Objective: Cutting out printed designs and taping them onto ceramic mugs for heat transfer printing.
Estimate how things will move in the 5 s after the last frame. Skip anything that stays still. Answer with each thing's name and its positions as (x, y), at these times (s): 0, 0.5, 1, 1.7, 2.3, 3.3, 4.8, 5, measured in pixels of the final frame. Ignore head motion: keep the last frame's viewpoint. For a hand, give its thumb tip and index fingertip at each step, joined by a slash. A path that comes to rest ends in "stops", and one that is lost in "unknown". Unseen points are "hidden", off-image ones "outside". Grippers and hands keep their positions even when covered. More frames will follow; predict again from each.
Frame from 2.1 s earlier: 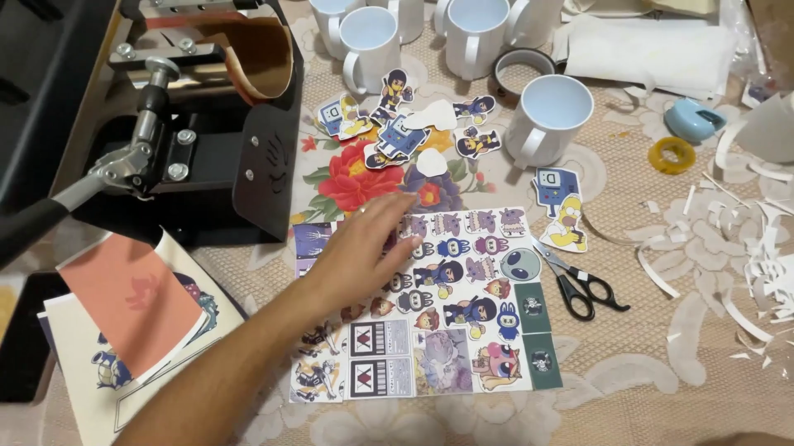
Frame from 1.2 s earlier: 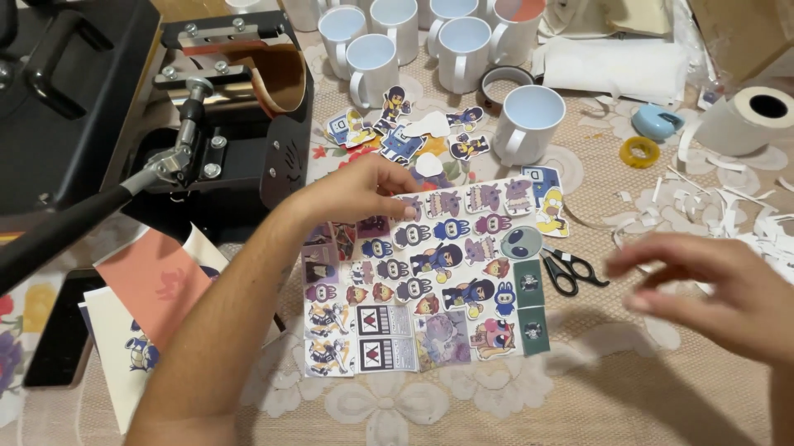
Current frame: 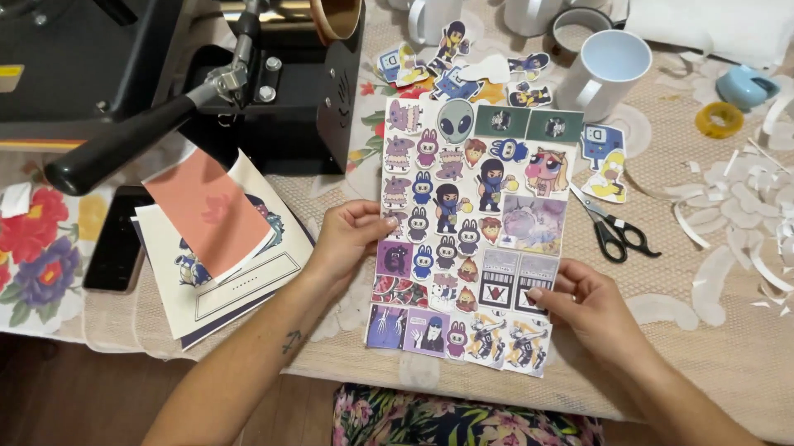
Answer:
sheet of printed cartoon designs: (471, 235) (478, 219) (473, 220) (475, 219) (469, 227) (453, 239) stops
left hand: (397, 223)/(395, 212) (400, 208)/(396, 197) (407, 227)/(409, 194) (404, 234)/(412, 211) (407, 234)/(413, 197) (495, 259)/(500, 177) (492, 259)/(493, 183) (491, 259)/(492, 184)
right hand: (535, 296)/(530, 276) (557, 236)/(551, 243) (551, 241)/(543, 226) (549, 232)/(540, 216) (551, 240)/(551, 207) (511, 228)/(518, 198) (504, 218)/(516, 216) (503, 219)/(514, 216)

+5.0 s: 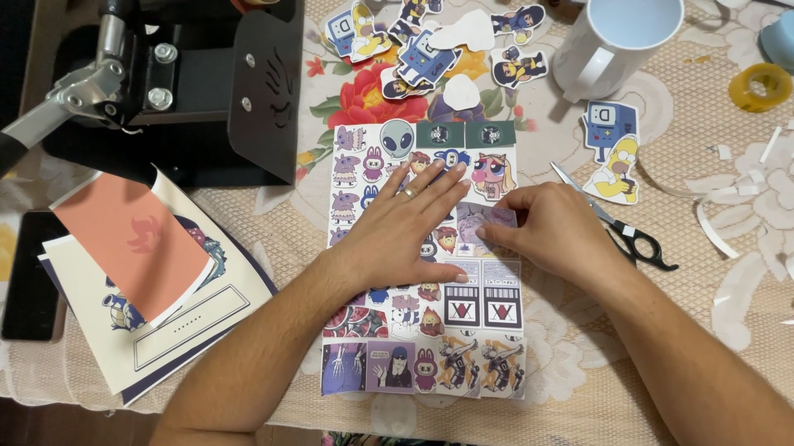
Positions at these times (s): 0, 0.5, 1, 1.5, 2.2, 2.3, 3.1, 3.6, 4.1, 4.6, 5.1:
left hand: (469, 280)/(469, 185) (469, 280)/(469, 185) (469, 279)/(469, 185) (469, 279)/(468, 184) (468, 280)/(468, 185) (469, 280)/(468, 185) (476, 310)/(481, 258) (470, 305)/(481, 252) (474, 309)/(484, 247) (446, 228)/(452, 232) (428, 215)/(451, 217)
right hand: (482, 232)/(496, 224) (488, 231)/(501, 224) (487, 232)/(501, 228) (488, 231)/(505, 229) (488, 231)/(507, 228) (488, 231)/(506, 228) (489, 232)/(509, 224) (529, 240)/(519, 218) (522, 253)/(508, 235) stops

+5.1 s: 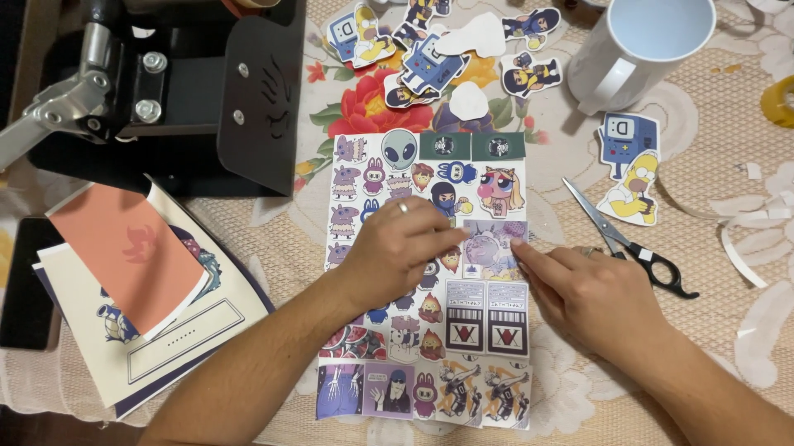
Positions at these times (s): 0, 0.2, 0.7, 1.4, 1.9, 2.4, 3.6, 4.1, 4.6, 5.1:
left hand: (431, 231)/(455, 234) (406, 206)/(443, 202) (460, 300)/(492, 267) (475, 314)/(503, 260) (475, 322)/(500, 261) (507, 331)/(547, 250) (506, 244)/(468, 100) (311, 234)/(307, 205) (331, 227)/(324, 194) (437, 155)/(452, 145)
right hand: (526, 273)/(516, 249) (525, 273)/(517, 250) (528, 273)/(517, 248) (531, 273)/(522, 256) (576, 234)/(558, 224) (574, 228)/(561, 219) (593, 235)/(590, 223) (522, 276)/(536, 214) (515, 276)/(526, 218) (531, 270)/(552, 206)

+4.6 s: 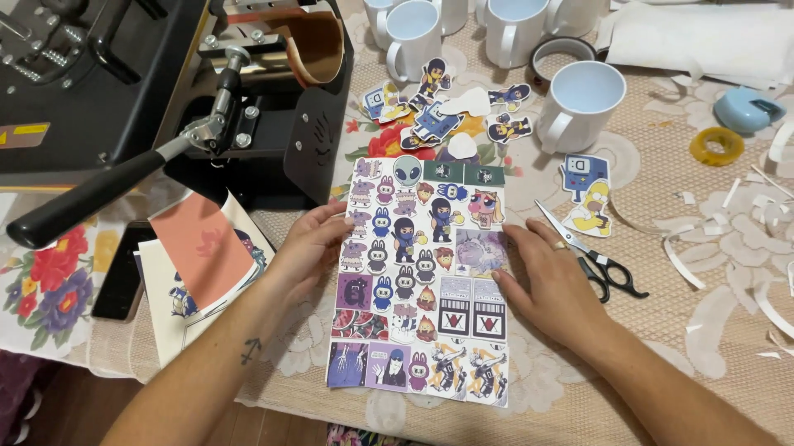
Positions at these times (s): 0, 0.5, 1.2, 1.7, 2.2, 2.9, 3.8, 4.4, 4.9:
small rounded paper cutout: (462, 146) (462, 146) (451, 146) (443, 145) (412, 160) (408, 168) (405, 168) (443, 134) (448, 140)
yellow cartoon cutout with white back: (468, 103) (468, 103) (468, 103) (468, 103) (461, 105) (453, 108) (462, 114) (470, 119) (470, 119)
left hand: (356, 225)/(352, 206) (440, 183)/(451, 175) (450, 146)/(470, 126) (427, 141)/(439, 126) (398, 154)/(406, 139) (397, 160)/(405, 146) (390, 157)/(398, 146) (430, 116)/(431, 100) (354, 210)/(337, 199)
right hand: (497, 273)/(506, 228) (509, 267)/(524, 217) (516, 267)/(526, 221) (489, 211)/(488, 187) (463, 126)/(453, 96) (457, 124)/(463, 92) (461, 121)/(457, 97) (473, 100)/(482, 53) (510, 219)/(532, 200)

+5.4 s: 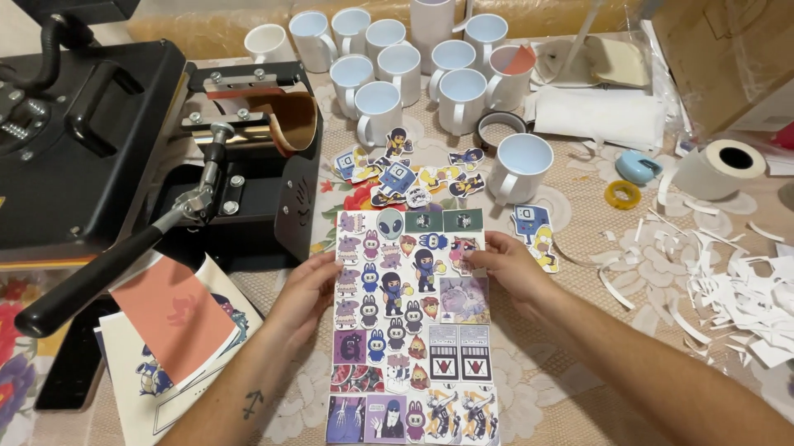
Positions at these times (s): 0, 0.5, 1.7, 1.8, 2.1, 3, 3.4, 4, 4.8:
sheet of printed cartoon designs: (412, 320) (423, 313) (454, 190) (462, 191) (514, 217) outside outside hidden hidden
left hand: (340, 265)/(341, 255) (356, 276)/(362, 273) (358, 196)/(357, 180) (363, 202)/(360, 190) (367, 201)/(368, 180) outside (701, 61)/(652, 24) (446, 110)/(425, 83) (422, 318)/(429, 299)
right hand: (466, 261)/(468, 244) (519, 265)/(503, 259) (545, 292)/(558, 295) (551, 290)/(565, 297) (603, 287)/(617, 286) outside outside unknown

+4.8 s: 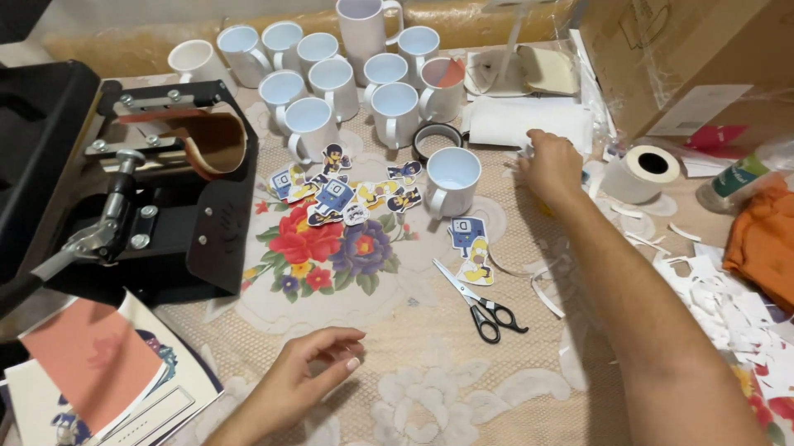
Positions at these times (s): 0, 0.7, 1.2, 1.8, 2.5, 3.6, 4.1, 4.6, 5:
white mug with pale blue inside: (453, 181) (453, 181) (447, 184) (367, 294) (324, 348) (327, 338) (331, 337) (325, 335) (311, 333)
white mug holding red paper: (442, 87) (442, 87) (442, 87) (442, 87) (442, 87) (442, 87) (441, 85) (440, 76) (413, 104)
left hand: (355, 362)/(366, 338) (327, 350)/(338, 337) (312, 332)/(320, 328) (336, 371)/(313, 297) (343, 393)/(320, 304) (342, 372)/(323, 303) (340, 376)/(325, 303) (333, 374)/(315, 299) (290, 321)/(267, 259)
right hand: (523, 161)/(531, 138) (612, 213)/(663, 186) (454, 205)/(453, 198) (407, 317)/(392, 319) (448, 226)/(440, 217) (450, 108)/(446, 86) (447, 110)/(445, 99) (460, 95)/(452, 92) (445, 115)/(453, 101)

